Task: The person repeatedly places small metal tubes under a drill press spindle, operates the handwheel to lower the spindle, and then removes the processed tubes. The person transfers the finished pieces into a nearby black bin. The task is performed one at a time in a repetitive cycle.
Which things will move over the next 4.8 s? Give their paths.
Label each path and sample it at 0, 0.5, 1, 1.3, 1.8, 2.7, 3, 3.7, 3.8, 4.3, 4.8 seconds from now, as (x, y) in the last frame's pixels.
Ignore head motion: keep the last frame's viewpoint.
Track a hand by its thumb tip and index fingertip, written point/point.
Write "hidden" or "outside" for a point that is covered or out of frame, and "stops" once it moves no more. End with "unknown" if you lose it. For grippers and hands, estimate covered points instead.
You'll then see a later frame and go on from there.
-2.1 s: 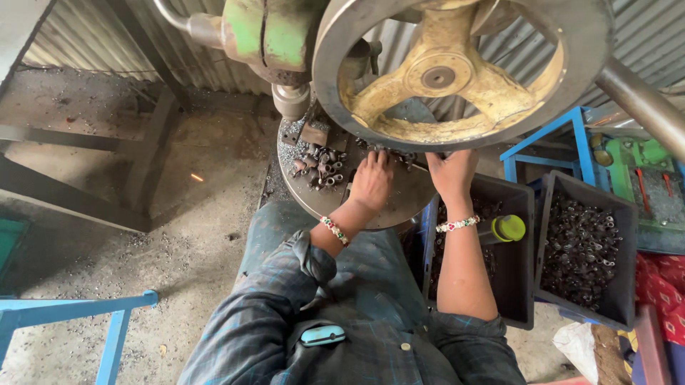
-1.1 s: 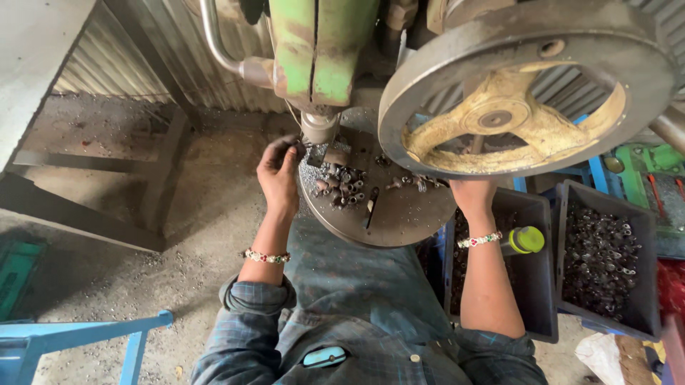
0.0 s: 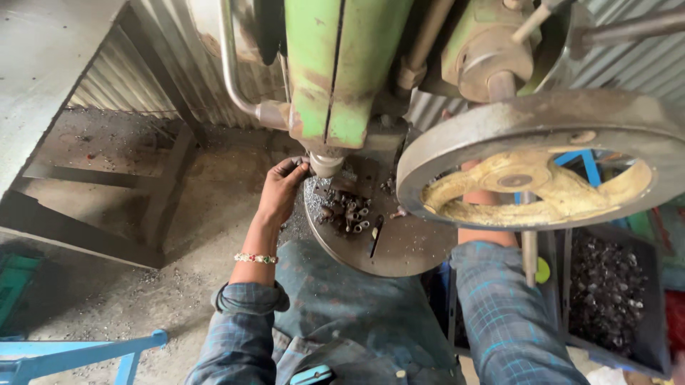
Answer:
steel feed lever of the drill press: (529, 237) (666, 156) (682, 166) (684, 171) (532, 235) (671, 164) (663, 153) (676, 162) (679, 164) (629, 228) (594, 219)
small dark metal tube pieces: (305, 163) (294, 170) (301, 168) (304, 171) (307, 170) hidden hidden hidden hidden hidden hidden
small dark metal tube pieces: hidden hidden hidden hidden hidden hidden (393, 185) (304, 172) (307, 169) (308, 161) (308, 167)
left hand: (306, 165)/(311, 161) (288, 161)/(290, 171) (296, 159)/(285, 169) (304, 157)/(300, 166) (311, 154)/(313, 161) (386, 240)/(380, 230) (404, 216)/(400, 206) (303, 177)/(300, 167) (307, 175)/(306, 165) (310, 165)/(310, 159) (301, 165)/(301, 161)
right hand: (449, 138)/(476, 121) (444, 203)/(471, 194) (443, 206)/(462, 197) (444, 207)/(459, 202) (448, 147)/(476, 128) (449, 190)/(459, 179) (448, 184)/(457, 176) (456, 190)/(463, 180) (455, 189)/(462, 179) (442, 166)/(479, 145) (441, 155)/(469, 139)

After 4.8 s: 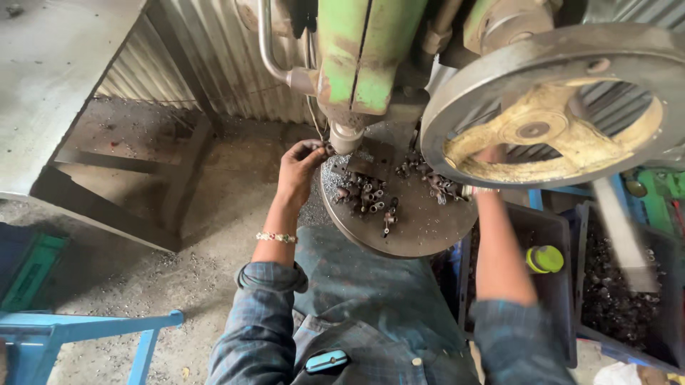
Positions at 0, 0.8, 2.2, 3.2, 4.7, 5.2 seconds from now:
steel feed lever of the drill press: (608, 203) (677, 167) (446, 132) (464, 132) outside (539, 237)
left hand: (318, 148)/(318, 144) (323, 141)/(321, 150) (369, 210)/(363, 198) (389, 180)/(383, 176) (320, 145)/(319, 135) (320, 147)/(319, 142)
right hand: (455, 141)/(484, 125) (451, 182)/(480, 166) (439, 164)/(463, 142) (453, 163)/(477, 144) (461, 161)/(481, 146) (483, 115)/(517, 100)

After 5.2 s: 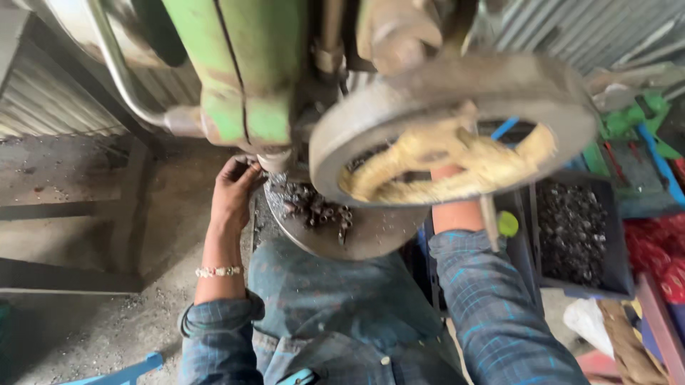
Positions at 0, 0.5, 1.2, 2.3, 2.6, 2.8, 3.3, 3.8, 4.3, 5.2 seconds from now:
steel feed lever of the drill press: (488, 212) (602, 119) (614, 153) (589, 112) (572, 125) (569, 119) (587, 118) (610, 119) (530, 208) (608, 117)
small dark metal tube pieces: (255, 165) (248, 173) (259, 177) (310, 203) hidden hidden hidden hidden hidden hidden
small dark metal tube pieces: hidden hidden hidden hidden hidden hidden (303, 208) (259, 174) (256, 168) (252, 168)
left hand: (258, 165)/(256, 160) (237, 163)/(240, 175) (251, 166)/(254, 171) (333, 221)/(330, 210) (376, 212)/(370, 204) (384, 185)/(379, 178) (308, 215)/(309, 201) (258, 180)/(254, 172) (257, 167)/(253, 157) (243, 158)/(246, 167)
right hand: (417, 101)/(445, 82) (404, 172)/(423, 153) (400, 173)/(418, 164) (403, 177)/(417, 166) (397, 172)/(423, 153) (397, 171)/(424, 150) (401, 178)/(412, 172) (404, 173)/(433, 153) (395, 127)/(425, 104) (403, 175)/(418, 164)

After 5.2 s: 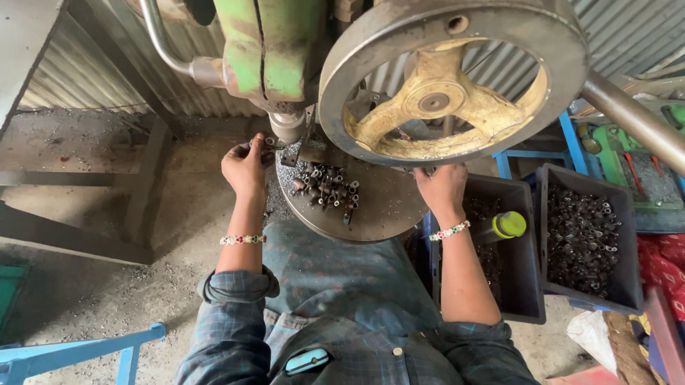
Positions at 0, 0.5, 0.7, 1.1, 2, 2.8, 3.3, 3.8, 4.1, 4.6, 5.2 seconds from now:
steel feed lever of the drill press: (632, 113) (639, 137) (574, 192) (521, 195) (592, 114) (633, 108) (657, 100) (598, 66) (609, 182) (569, 181) (628, 113)
small dark metal tube pieces: hidden hidden hidden hidden hidden (276, 173) (279, 146) (277, 147) (279, 139) (278, 143) (272, 145)
left hand: (259, 134)/(261, 144) (271, 139)/(272, 146) (271, 137)/(272, 143) (269, 133)/(269, 137) (369, 154)/(366, 133) (291, 175)/(282, 167) (280, 149)/(275, 138) (274, 149)/(275, 138) (275, 142)/(271, 121) (268, 140)/(269, 138) (266, 134)/(264, 146)
right hand: (415, 163)/(431, 153) (411, 160)/(447, 137) (404, 133)/(434, 107) (414, 100)/(451, 79) (411, 158)/(439, 137) (416, 160)/(435, 150) (420, 157)/(437, 146) (418, 156)/(436, 142) (412, 140)/(438, 120) (413, 118)/(434, 98) (417, 161)/(429, 149)

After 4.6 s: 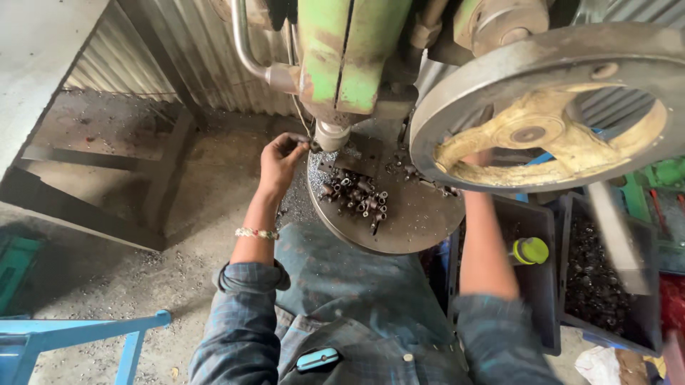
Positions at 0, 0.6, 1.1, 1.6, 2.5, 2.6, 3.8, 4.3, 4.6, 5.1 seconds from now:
steel feed lever of the drill press: (608, 214) (679, 152) (630, 225) (609, 219) (638, 151) (634, 148) (680, 147) (559, 225) (558, 219) (669, 134)
left hand: (303, 142)/(304, 140) (301, 135)/(297, 147) (312, 141)/(313, 148) (294, 136)/(295, 136) (409, 153)/(415, 138) (416, 151)/(423, 132) (316, 145)/(315, 143) (308, 140)/(312, 139) (307, 144)/(310, 141) (296, 137)/(296, 148)
right hand: (449, 134)/(472, 116) (448, 177)/(462, 167) (442, 150)/(470, 133) (444, 140)/(476, 121) (442, 174)/(474, 156) (442, 174)/(473, 157) (449, 176)/(464, 169) (454, 118)/(486, 102) (450, 115)/(475, 99) (447, 180)/(478, 170)

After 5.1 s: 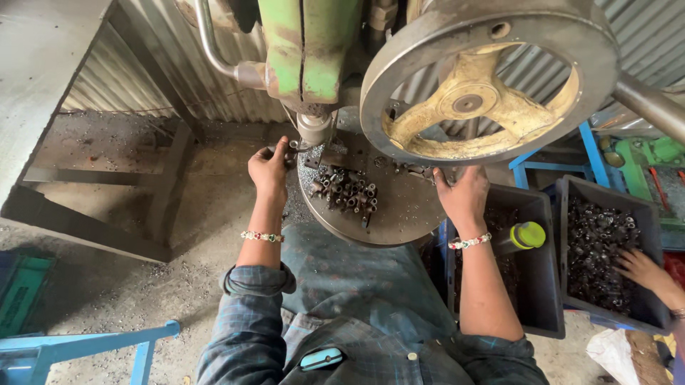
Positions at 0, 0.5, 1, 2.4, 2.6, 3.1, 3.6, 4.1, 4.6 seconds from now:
steel feed lever of the drill press: (650, 105) (593, 195) (596, 192) (648, 110) (656, 105) (631, 75) (574, 210) (659, 129) (659, 104)
small dark metal tube pieces: hidden hidden hidden (328, 179) (281, 159) (305, 152) (302, 144) (276, 147) (299, 153)
left hand: (284, 138)/(285, 149) (298, 138)/(297, 147) (288, 135)/(290, 142) (334, 176)/(331, 164) (284, 162)/(281, 151) (308, 145)/(308, 150) (302, 141)/(301, 146) (283, 141)/(282, 146) (297, 137)/(296, 150)
right hand: (436, 170)/(466, 157) (430, 139)/(451, 124) (434, 127)/(453, 109) (437, 156)/(451, 148) (442, 156)/(454, 147) (452, 161)/(459, 152) (434, 119)/(457, 100) (435, 164)/(451, 149) (437, 181)/(459, 174)

